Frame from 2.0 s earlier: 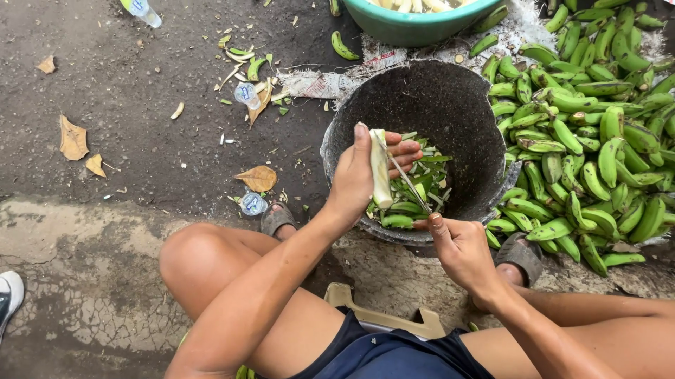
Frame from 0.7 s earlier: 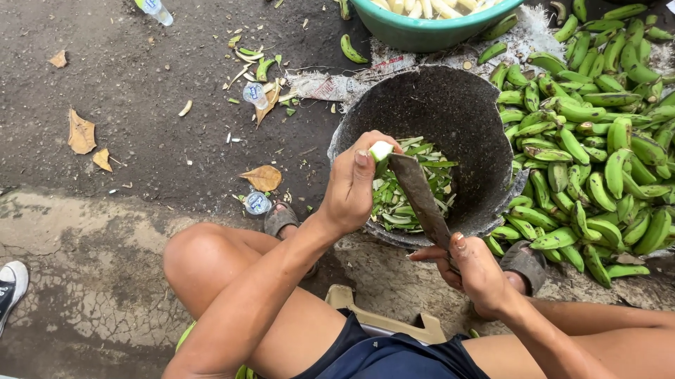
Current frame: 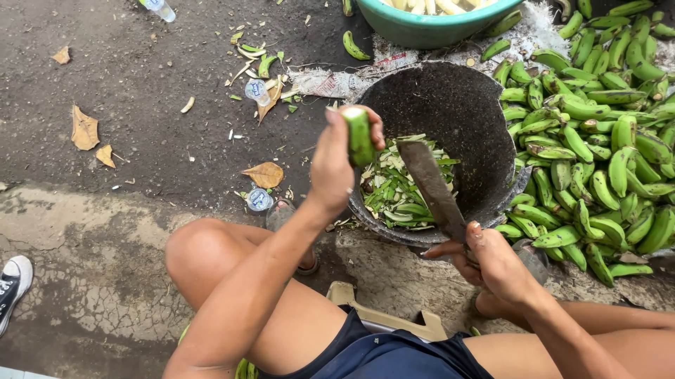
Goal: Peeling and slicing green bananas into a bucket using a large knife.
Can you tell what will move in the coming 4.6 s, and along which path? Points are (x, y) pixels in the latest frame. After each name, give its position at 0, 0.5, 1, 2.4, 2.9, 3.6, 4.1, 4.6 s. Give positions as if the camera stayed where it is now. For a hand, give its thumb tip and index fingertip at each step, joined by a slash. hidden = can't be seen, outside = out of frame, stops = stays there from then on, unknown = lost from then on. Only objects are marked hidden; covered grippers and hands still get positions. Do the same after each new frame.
large broad-bladed knife: (435, 194) (431, 194) (428, 194) (462, 141) (443, 145) (426, 182) (481, 152) (486, 116)
green banana with pale flesh: (359, 137) (378, 145) (378, 143) (398, 178) (385, 155) (372, 151) (391, 152) (430, 183)
left hand: (336, 113)/(379, 125) (369, 141)/(396, 139) (371, 140)/(392, 132) (381, 138)/(394, 151) (395, 150)/(404, 136) (390, 157)/(391, 139) (413, 161)/(410, 130) (432, 188)/(434, 164)
right hand: (469, 227)/(429, 259) (466, 232)/(419, 261) (464, 229)/(437, 286) (412, 218)/(421, 195) (469, 187)/(436, 216) (464, 211)/(439, 223) (440, 220)/(430, 214) (445, 186)/(447, 180)

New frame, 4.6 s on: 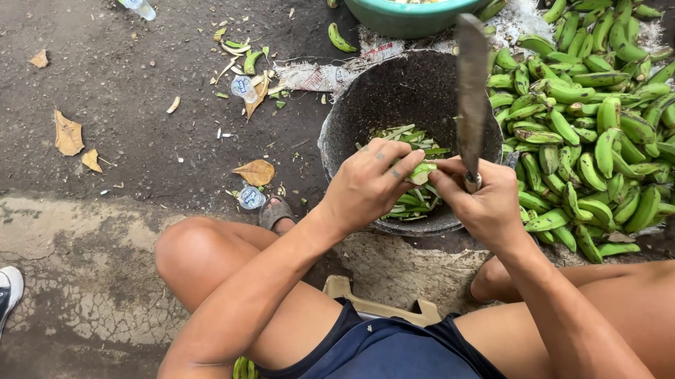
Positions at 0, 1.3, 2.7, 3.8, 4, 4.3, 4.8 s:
large broad-bladed knife: (471, 103) (515, 145) (417, 160) (418, 166) (426, 166) (460, 137) (451, 101)
green banana with pale flesh: (418, 173) (370, 120) (363, 130) (363, 131) (367, 135) (378, 135) (401, 165)
left hand: (420, 178)/(421, 153) (375, 120)/(373, 107) (354, 117)/(368, 111) (369, 134)/(375, 131) (367, 131)/(372, 129) (380, 126)/(395, 128) (382, 138)/(405, 142)
right hand: (433, 175)/(435, 168) (451, 179)/(447, 188) (447, 196)/(402, 218) (457, 192)/(432, 203) (470, 192)/(447, 201) (457, 200)/(444, 212) (408, 186)/(407, 176)

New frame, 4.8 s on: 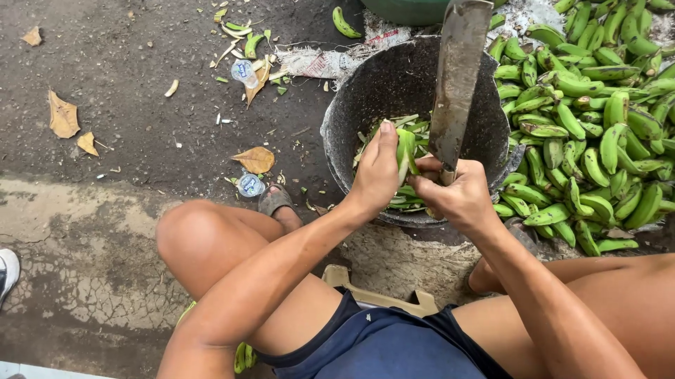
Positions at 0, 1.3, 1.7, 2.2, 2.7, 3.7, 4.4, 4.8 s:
large broad-bladed knife: (457, 89) (423, 154) (421, 176) (421, 169) (404, 165) (394, 158) (391, 153) (418, 131)
green banana with pale flesh: (404, 155) (358, 132) (368, 144) (369, 150) (369, 147) (362, 144) (365, 142) (375, 136)
left hand: (386, 127)/(408, 132) (328, 95)/(375, 106) (349, 117)/(391, 143) (355, 105)/(394, 137) (335, 105)/(381, 121) (323, 116)/(360, 125) (332, 111)/(368, 124) (362, 109)/(379, 113)
right hand: (410, 176)/(409, 166) (463, 186)/(408, 229) (465, 197)/(419, 259) (462, 191)/(429, 243) (439, 192)/(402, 250) (429, 184)/(385, 252) (426, 180)/(388, 249) (414, 183)/(400, 212)

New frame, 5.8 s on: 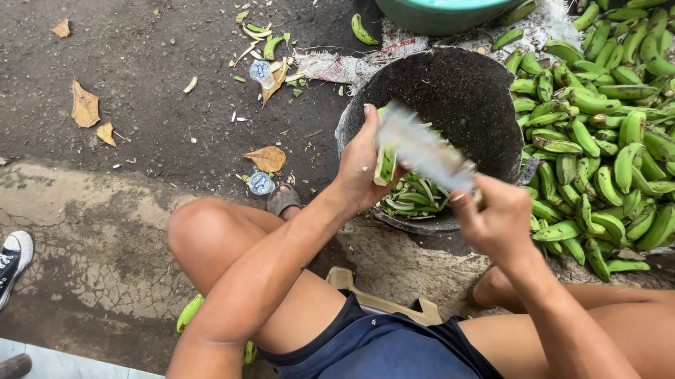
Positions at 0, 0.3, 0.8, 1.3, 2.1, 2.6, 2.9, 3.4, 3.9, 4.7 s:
large broad-bladed knife: (426, 151) (369, 208) (377, 197) (401, 176) (376, 208) (377, 214) (381, 189) (375, 204) (466, 114) (444, 124)
green banana with pale flesh: (386, 153) (393, 149) (403, 159) (410, 172) (400, 161) (399, 167) (405, 165) (405, 166) (399, 168) (410, 168)
left hand: (368, 106)/(399, 122) (372, 107)/(403, 127) (387, 121)/(415, 144) (409, 138)/(441, 167) (386, 132)/(416, 156) (388, 135)/(409, 160) (389, 137)/(414, 164) (397, 145)/(421, 167) (390, 130)/(411, 140) (399, 157)/(416, 152)
right hand: (446, 189)/(463, 204) (407, 230)/(436, 227) (414, 221)/(445, 223) (435, 198)/(472, 210) (414, 232)/(450, 235) (415, 237)/(451, 237) (418, 214)/(446, 219) (412, 224)/(444, 223) (431, 173)/(420, 198) (456, 178)/(471, 198)

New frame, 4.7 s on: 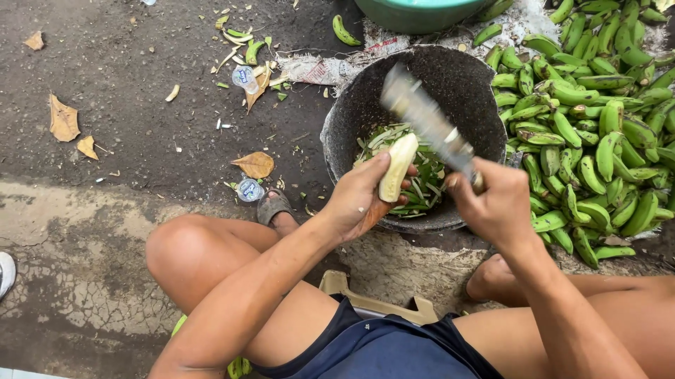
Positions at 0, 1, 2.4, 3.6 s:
large broad-bladed knife: (429, 122) (391, 180) (391, 195) (474, 108)
green banana with pale flesh: (398, 167) (401, 161) (378, 159) (387, 228)
left hand: (386, 157)/(403, 151) (401, 173)/(406, 134) (365, 155)/(387, 130) (384, 204)/(393, 211)
right hand: (444, 176)/(460, 195) (427, 202)/(464, 213) (425, 215)/(460, 221) (491, 155)/(505, 210)

